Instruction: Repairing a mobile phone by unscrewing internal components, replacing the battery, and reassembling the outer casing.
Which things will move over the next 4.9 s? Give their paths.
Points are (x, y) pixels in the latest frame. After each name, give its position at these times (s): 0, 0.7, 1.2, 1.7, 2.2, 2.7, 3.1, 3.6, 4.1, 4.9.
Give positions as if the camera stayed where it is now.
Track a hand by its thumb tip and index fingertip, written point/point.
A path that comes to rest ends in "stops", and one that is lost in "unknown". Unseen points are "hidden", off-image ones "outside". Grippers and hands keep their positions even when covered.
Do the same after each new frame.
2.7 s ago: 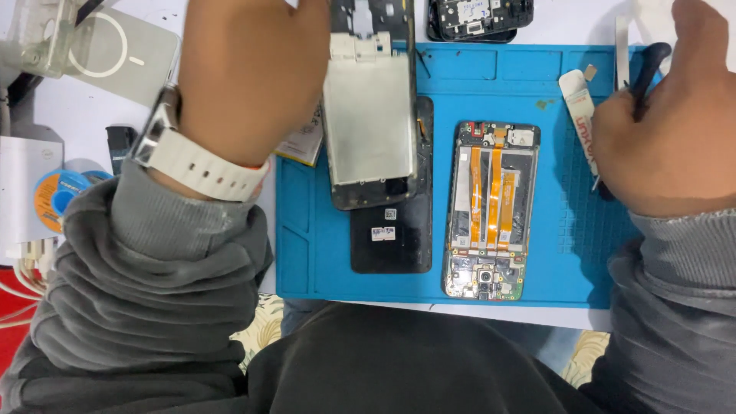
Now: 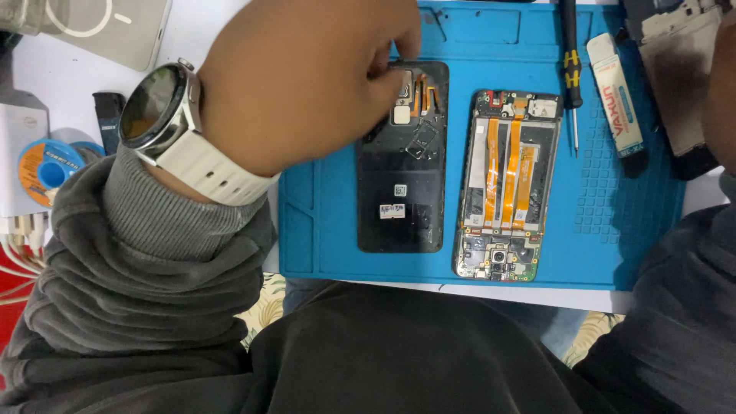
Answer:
black phone midframe with silver plate: hidden hidden (665, 68) (660, 38) (699, 38) stops
white and yellow Oppo battery: (303, 109) (303, 109) (300, 69) (387, 58) (529, 40) (534, 36) (697, 26) (558, 94) (530, 131) (565, 107)
left hand: (398, 71)/(393, 56) (425, 117)/(426, 105) (318, 58)/(247, 15) unknown

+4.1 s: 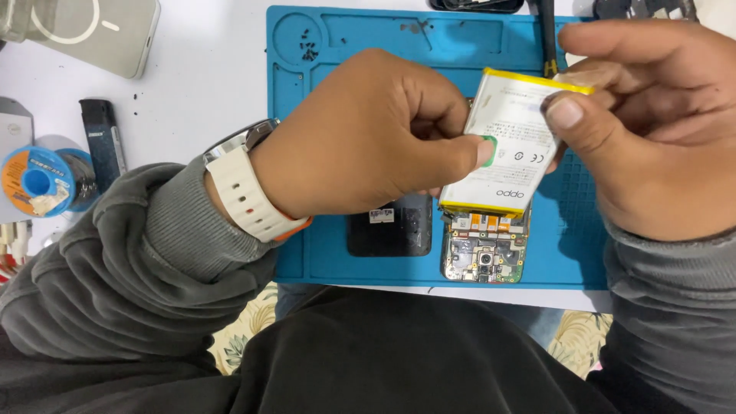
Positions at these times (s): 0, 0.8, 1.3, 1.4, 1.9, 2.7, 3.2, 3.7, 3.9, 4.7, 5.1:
black phone midframe with silver plate: (646, 10) (646, 10) (646, 10) (646, 10) (646, 10) (646, 10) (646, 10) (646, 10) (646, 10) (638, 40) (701, 137)
white and yellow Oppo battery: (512, 141) (546, 118) (523, 179) (511, 181) (504, 178) (499, 179) (496, 177) stops
left hand: (486, 147)/(440, 177) (476, 73)/(454, 124) (441, 94)/(429, 112) (429, 86)/(419, 110) (450, 151)/(445, 133) (447, 165)/(436, 153) (444, 170)/(428, 166) (431, 205)/(459, 177) (429, 220)/(467, 179) stops
right hand: (552, 97)/(579, 36) (616, 46)/(623, 19) (549, 110)/(535, 109) (538, 119)/(524, 118) (527, 134)/(525, 125) (513, 159)/(521, 126) (507, 161)/(536, 109) (519, 138)/(539, 107) (509, 154)/(519, 123) (631, 80)/(665, 30) (669, 66)/(681, 44)

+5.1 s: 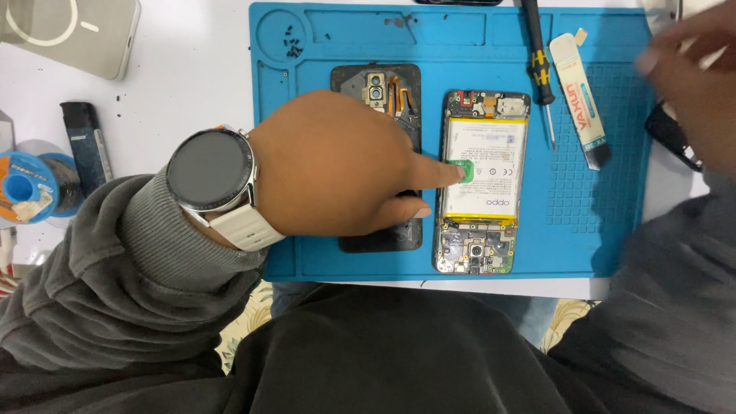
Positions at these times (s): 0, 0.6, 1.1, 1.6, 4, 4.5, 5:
white Yaxun pry tool: (580, 101) (561, 104) (564, 104) (557, 104) hidden (292, 46) (292, 46)
small piece of clear tape: hidden hidden hidden hidden (513, 106) (505, 135) (463, 170)
right hand: (651, 56)/(662, 33) (589, 139)/(585, 80) (583, 130)/(590, 81) (551, 121)/(579, 77) (525, 101)/(541, 81) (517, 127)/(512, 106) (470, 170)/(491, 152)

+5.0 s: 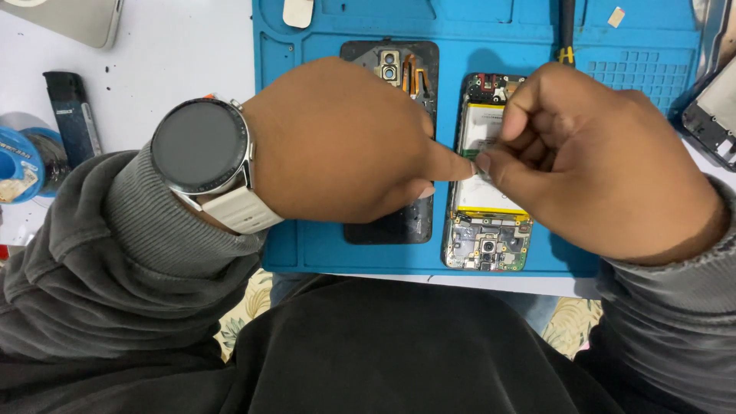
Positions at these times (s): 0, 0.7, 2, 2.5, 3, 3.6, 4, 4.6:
left hand: (422, 180)/(466, 171) (422, 183)/(461, 175) (442, 174)/(485, 121) (444, 237)/(464, 224) (440, 236)/(454, 225) (420, 225)/(414, 209) (418, 227)/(409, 217) (429, 222)/(402, 213)
right hand: (488, 158)/(514, 140) (497, 160)/(534, 129) (537, 61)/(611, 109) (510, 79)/(598, 103) (537, 54)/(599, 98) (533, 67)/(588, 100) (536, 67)/(592, 108) (535, 101)/(578, 105)

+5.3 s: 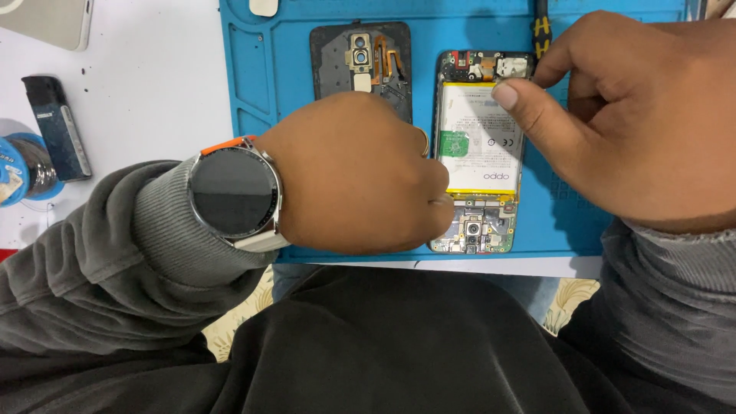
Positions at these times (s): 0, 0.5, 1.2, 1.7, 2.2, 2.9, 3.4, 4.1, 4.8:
black phone midframe with silver plate: hidden hidden (707, 82) (707, 82) (707, 82) (707, 82) (707, 82) outside outside
black and yellow screwdriver: (542, 34) (542, 34) (542, 34) (542, 34) (542, 34) (542, 34) (542, 34) (540, 15) (544, 29)
left hand: (395, 201)/(392, 197) (391, 209)/(407, 205) (408, 205)/(404, 185) (404, 208)/(395, 189) (405, 200)/(389, 189) (405, 196)/(377, 192) outside (360, 105)/(307, 0) outside
right hand: (509, 81)/(558, 89) (506, 91)/(548, 86) (497, 235)/(466, 213) (487, 228)/(458, 210) (490, 235)/(467, 207) (485, 223)/(458, 210) (494, 220)/(488, 141) outside outside

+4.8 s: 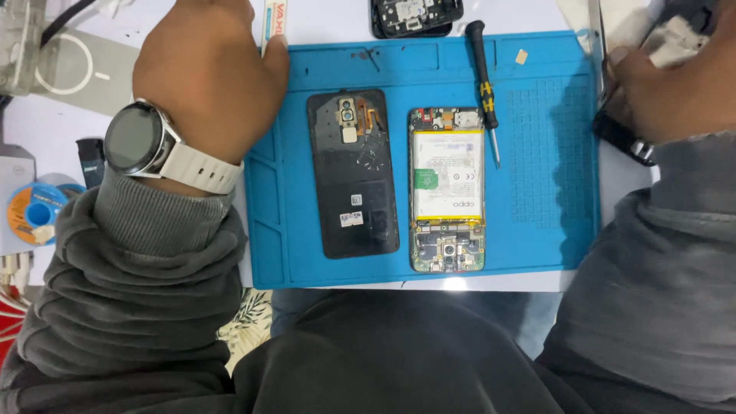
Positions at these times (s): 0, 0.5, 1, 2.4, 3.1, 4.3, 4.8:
black phone midframe with silver plate: (655, 75) hidden hidden (383, 85) (399, 83) (365, 145) (367, 158)
white and yellow Oppo battery: (449, 175) (449, 175) (449, 175) (455, 180) (464, 187) (462, 188) (454, 196)
open phone body with circuit boards: (447, 190) (447, 190) (447, 190) (453, 192) (461, 199) (460, 196) (451, 205)
left hand: (276, 36)/(234, 33) (308, 6)/(257, 17) (383, 77)/(386, 32) (358, 62)/(367, 29) (376, 69)/(383, 25) (369, 129)/(345, 109) (367, 135)/(369, 112)

